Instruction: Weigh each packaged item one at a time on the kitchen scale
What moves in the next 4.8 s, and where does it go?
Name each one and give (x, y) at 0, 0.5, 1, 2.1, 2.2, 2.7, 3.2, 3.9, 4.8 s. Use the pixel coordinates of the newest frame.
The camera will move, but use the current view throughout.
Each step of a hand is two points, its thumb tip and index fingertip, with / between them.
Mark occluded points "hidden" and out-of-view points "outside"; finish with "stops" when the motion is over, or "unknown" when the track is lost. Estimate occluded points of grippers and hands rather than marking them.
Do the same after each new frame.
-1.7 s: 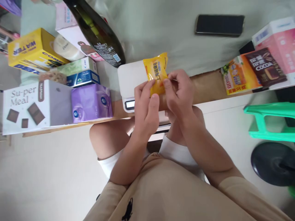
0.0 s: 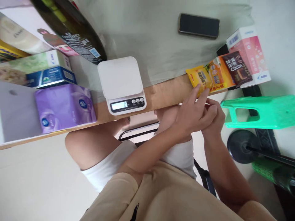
purple tissue pack: (65, 107) (65, 107) (67, 110) (70, 83) (81, 71) (110, 69) (109, 69) (109, 69) (122, 72)
left hand: (213, 106)/(210, 90) (39, 157)/(45, 126) (28, 135)/(36, 114) outside/(7, 105) outside/(29, 82) (46, 91)/(76, 69) (78, 111)/(71, 106) (79, 105)/(79, 115) unknown
right hand: (200, 105)/(201, 100) (139, 118)/(138, 111) (61, 136)/(69, 124) (87, 120)/(92, 91) (109, 100)/(107, 79) (137, 76)/(134, 71) (171, 69)/(159, 73) (159, 69)/(151, 73) (122, 107)/(140, 71)

